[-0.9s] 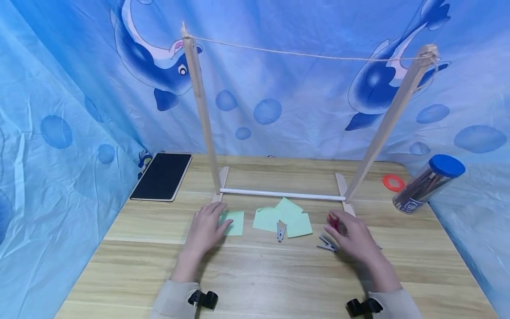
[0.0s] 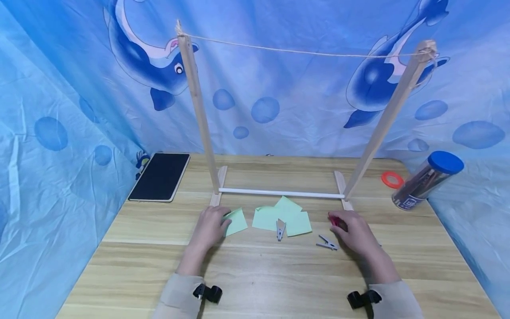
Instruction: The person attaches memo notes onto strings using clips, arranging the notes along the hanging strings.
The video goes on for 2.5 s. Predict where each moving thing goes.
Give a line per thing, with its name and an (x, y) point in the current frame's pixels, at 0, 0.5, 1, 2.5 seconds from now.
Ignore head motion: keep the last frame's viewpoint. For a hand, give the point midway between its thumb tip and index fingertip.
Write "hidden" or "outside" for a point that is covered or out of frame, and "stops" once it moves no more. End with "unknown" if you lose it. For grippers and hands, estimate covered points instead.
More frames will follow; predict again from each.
green memo note: (235, 222) (235, 220) (235, 213) (236, 152)
red clothespin: (335, 221) (333, 220) (331, 211) (320, 154)
left hand: (226, 217) (224, 212) (219, 211) (214, 143)
right hand: (327, 222) (326, 220) (325, 212) (314, 154)

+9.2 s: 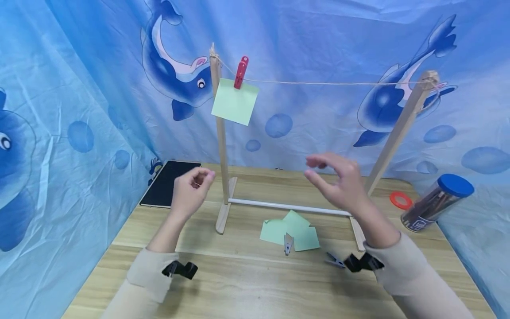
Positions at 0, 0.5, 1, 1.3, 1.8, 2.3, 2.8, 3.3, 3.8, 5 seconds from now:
green memo note: (273, 231) (273, 231) (273, 231) (275, 236) (270, 238) (276, 237) (280, 236) (281, 232) (281, 212) (291, 148)
gray clothespin: (288, 245) (288, 245) (288, 245) (289, 243) (292, 238) (296, 230) (296, 232) (297, 228) (302, 214) (330, 126)
left hand: (208, 174) (245, 209) (267, 223) (266, 224) (263, 224) (266, 222) (268, 222) (266, 220) (263, 208) (269, 128)
right hand: (302, 166) (316, 227) (300, 245) (287, 242) (284, 244) (289, 226) (289, 228) (289, 225) (297, 211) (329, 121)

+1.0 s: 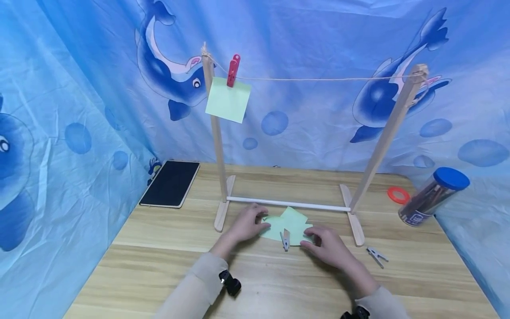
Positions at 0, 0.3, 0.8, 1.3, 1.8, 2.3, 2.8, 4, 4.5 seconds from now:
green memo note: (273, 229) (272, 232) (266, 234) (272, 233) (275, 232) (276, 228) (275, 208) (280, 144) (278, 126)
gray clothespin: (285, 240) (285, 239) (289, 234) (291, 226) (292, 228) (292, 224) (297, 210) (318, 121) (313, 71)
left hand: (264, 220) (264, 221) (260, 221) (263, 219) (265, 219) (263, 217) (260, 205) (262, 125) (258, 108)
right hand: (298, 241) (284, 238) (281, 241) (286, 222) (286, 225) (286, 222) (293, 208) (320, 117) (312, 61)

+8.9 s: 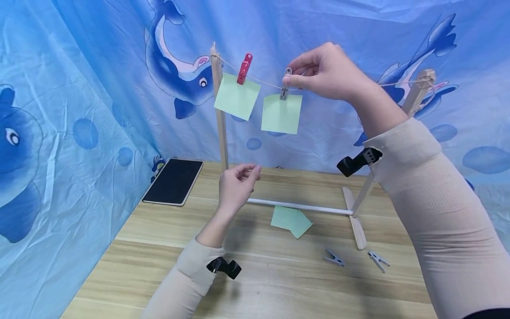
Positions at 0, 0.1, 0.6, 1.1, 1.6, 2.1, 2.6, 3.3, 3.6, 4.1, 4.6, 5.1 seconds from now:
green memo note: (285, 217) (285, 217) (285, 217) (285, 217) (285, 217) (287, 224) (284, 226) (281, 215) (289, 205) (301, 190) (315, 176) (324, 149)
blue-gray clothespin: (335, 258) (335, 258) (335, 258) (335, 258) (335, 258) (335, 258) (335, 250) (337, 233) (348, 221) (354, 196) (359, 163) (366, 115)
left hand: (255, 167) (254, 168) (253, 174) (254, 193) (270, 218) (278, 225) (273, 222) (270, 215) (274, 203) (282, 190) (294, 169) (300, 139)
right hand: (282, 75) (283, 73) (299, 51) (308, 174) (315, 241) (325, 259) (321, 251) (332, 234) (339, 224) (351, 194) (354, 159) (365, 107)

